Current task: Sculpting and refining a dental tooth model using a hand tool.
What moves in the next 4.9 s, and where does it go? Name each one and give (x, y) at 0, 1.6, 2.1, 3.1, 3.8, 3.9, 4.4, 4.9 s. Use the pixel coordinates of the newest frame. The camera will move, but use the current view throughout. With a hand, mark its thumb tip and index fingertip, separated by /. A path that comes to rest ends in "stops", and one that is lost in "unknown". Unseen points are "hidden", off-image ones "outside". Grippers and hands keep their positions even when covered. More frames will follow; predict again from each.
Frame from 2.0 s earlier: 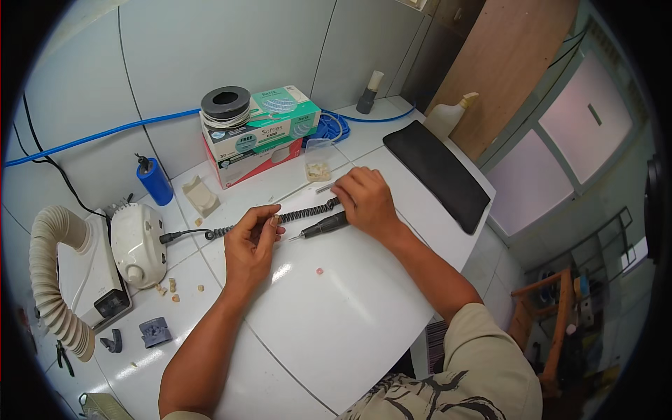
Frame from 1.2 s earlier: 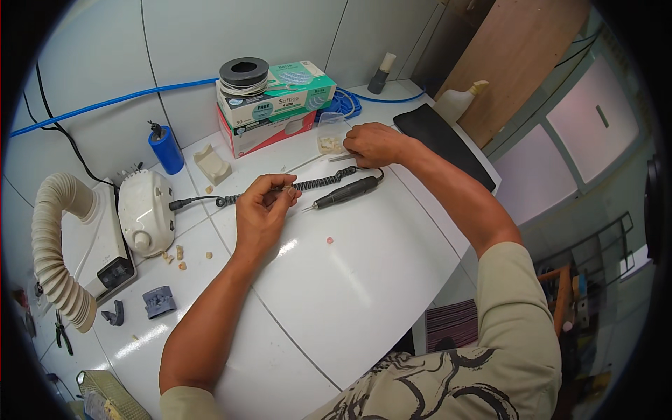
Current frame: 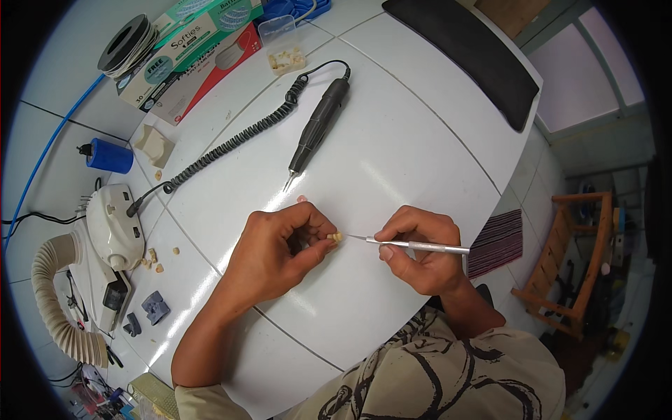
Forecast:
silver craft knife: (410, 245) (397, 259) (404, 260) (406, 270) stops
left hand: (327, 244)/(326, 238) (316, 250)/(324, 244) (317, 247)/(322, 242) (340, 247)/(328, 245) (344, 242)/(341, 231) stops
right hand: (388, 247)/(381, 240) (367, 257)/(362, 249) (371, 260)/(365, 252) (376, 259)/(380, 253) stops

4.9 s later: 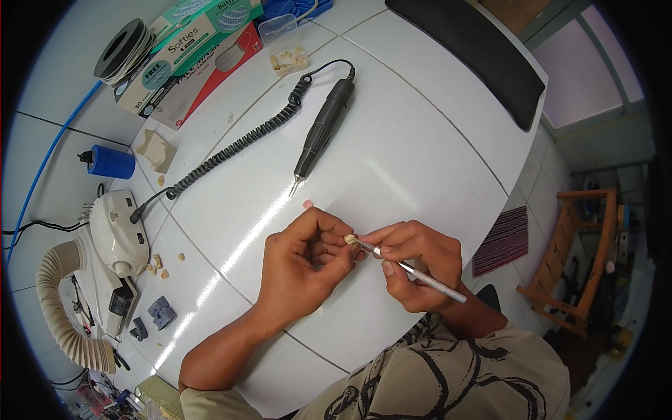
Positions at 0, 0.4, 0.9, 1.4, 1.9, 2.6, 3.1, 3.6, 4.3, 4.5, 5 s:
left hand: (351, 248)/(346, 237) (351, 247)/(346, 237) (352, 248)/(350, 235) (351, 247)/(348, 234) (352, 253)/(344, 243) (358, 253)/(347, 246) (355, 252)/(341, 250) unknown

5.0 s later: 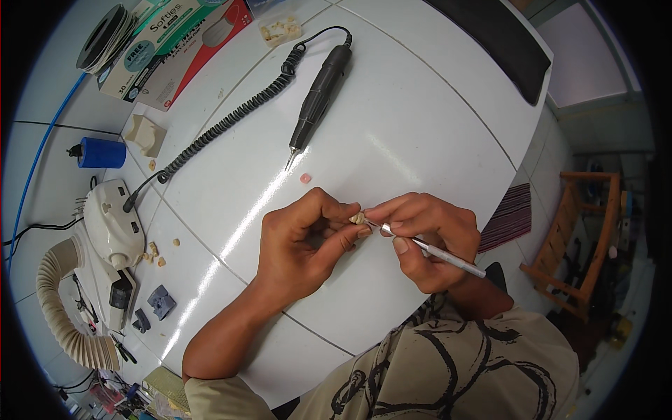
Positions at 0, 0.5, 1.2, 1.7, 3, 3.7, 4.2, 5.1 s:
silver craft knife: (426, 247) (426, 249) (426, 249) (426, 246) (428, 245) (427, 244) (460, 218) (437, 232)
right hand: (394, 232)/(397, 228) (395, 234)/(397, 229) (393, 238)/(396, 232) (394, 236)/(397, 230) (397, 231)/(397, 227) (395, 233)/(397, 228) (428, 206)/(418, 199) (430, 220)/(405, 203)

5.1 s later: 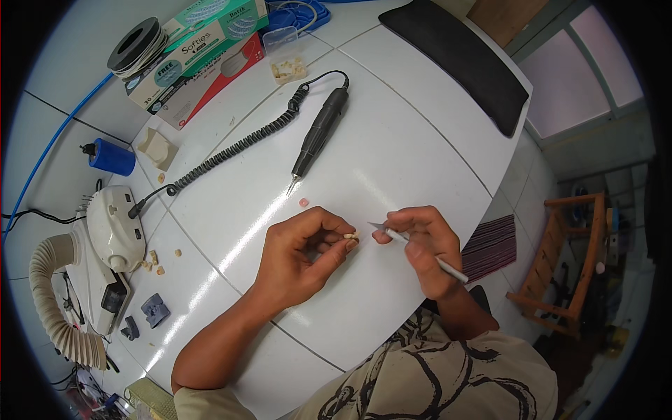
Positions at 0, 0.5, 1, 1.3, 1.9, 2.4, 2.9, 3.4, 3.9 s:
silver craft knife: (418, 250) (408, 263) (413, 251) (443, 235) (448, 225) (467, 234) (413, 250) (411, 257) (409, 258)
small ivory dental tooth model: (351, 236) (347, 236) (348, 233) (346, 238) (344, 226) (344, 224) (349, 238) (350, 242) (348, 245)
left hand: (347, 242)/(346, 234) (344, 243)/(341, 235) (343, 241)/(344, 232) (344, 243)/(341, 236) (342, 230)/(336, 225) (341, 230)/(334, 228) (345, 242)/(341, 235) (347, 250)/(338, 243) (342, 252)/(343, 243)
right hand: (412, 240)/(389, 226) (386, 257)/(385, 245) (394, 239)/(386, 228) (436, 217)/(405, 206) (403, 227)/(414, 182) (471, 232)/(422, 186) (393, 246)/(380, 233) (381, 256)/(379, 246) (379, 255)/(377, 244)

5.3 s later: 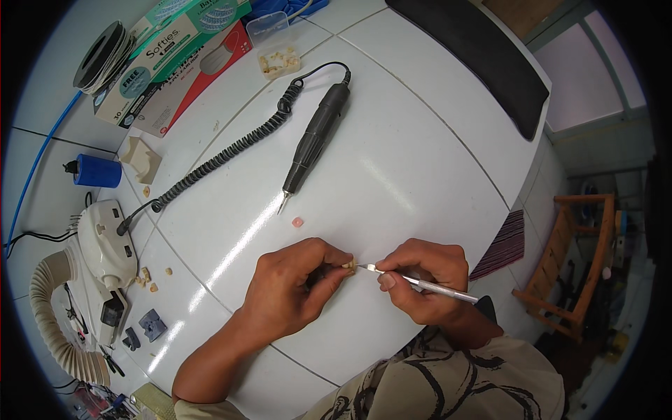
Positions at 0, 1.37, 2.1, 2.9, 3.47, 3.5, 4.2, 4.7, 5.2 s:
silver craft knife: (418, 282) (424, 264) (394, 183) (388, 202) (387, 202) (387, 201) (387, 201) (390, 205) (396, 200)
small ivory dental tooth model: (350, 265) (347, 258) (305, 214) (315, 221) stops
left hand: (341, 271)/(340, 263) (339, 266)/(340, 256) (299, 225)/(308, 202) (314, 235)/(313, 213) (313, 236)/(314, 216) stops
right hand: (385, 275)/(381, 266) (396, 255)/(388, 242) (368, 176)/(341, 193) (349, 215)/(339, 213) (347, 216)/(339, 214) (348, 215)/(340, 213) (345, 219)/(339, 218) (346, 219)/(341, 218) (355, 211)/(345, 212)

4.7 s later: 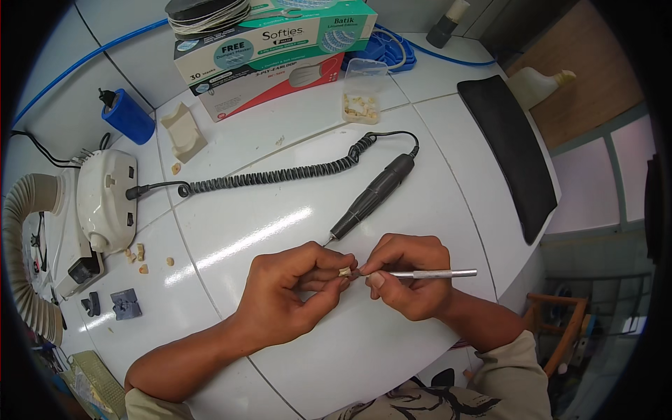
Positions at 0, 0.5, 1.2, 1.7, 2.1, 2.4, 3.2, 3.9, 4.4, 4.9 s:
silver craft knife: (416, 274) (421, 270) (420, 270) (415, 277) (414, 279) (414, 279) (421, 253) (419, 251) (434, 221) (422, 250)
right hand: (373, 275)/(369, 272) (382, 270)/(373, 268) (379, 272)/(374, 270) (375, 278)/(369, 276) (373, 276)/(366, 274) (374, 276)/(369, 273) (391, 258)/(390, 248) (394, 259)/(385, 244) (432, 214)/(413, 206) (394, 254)/(383, 247)

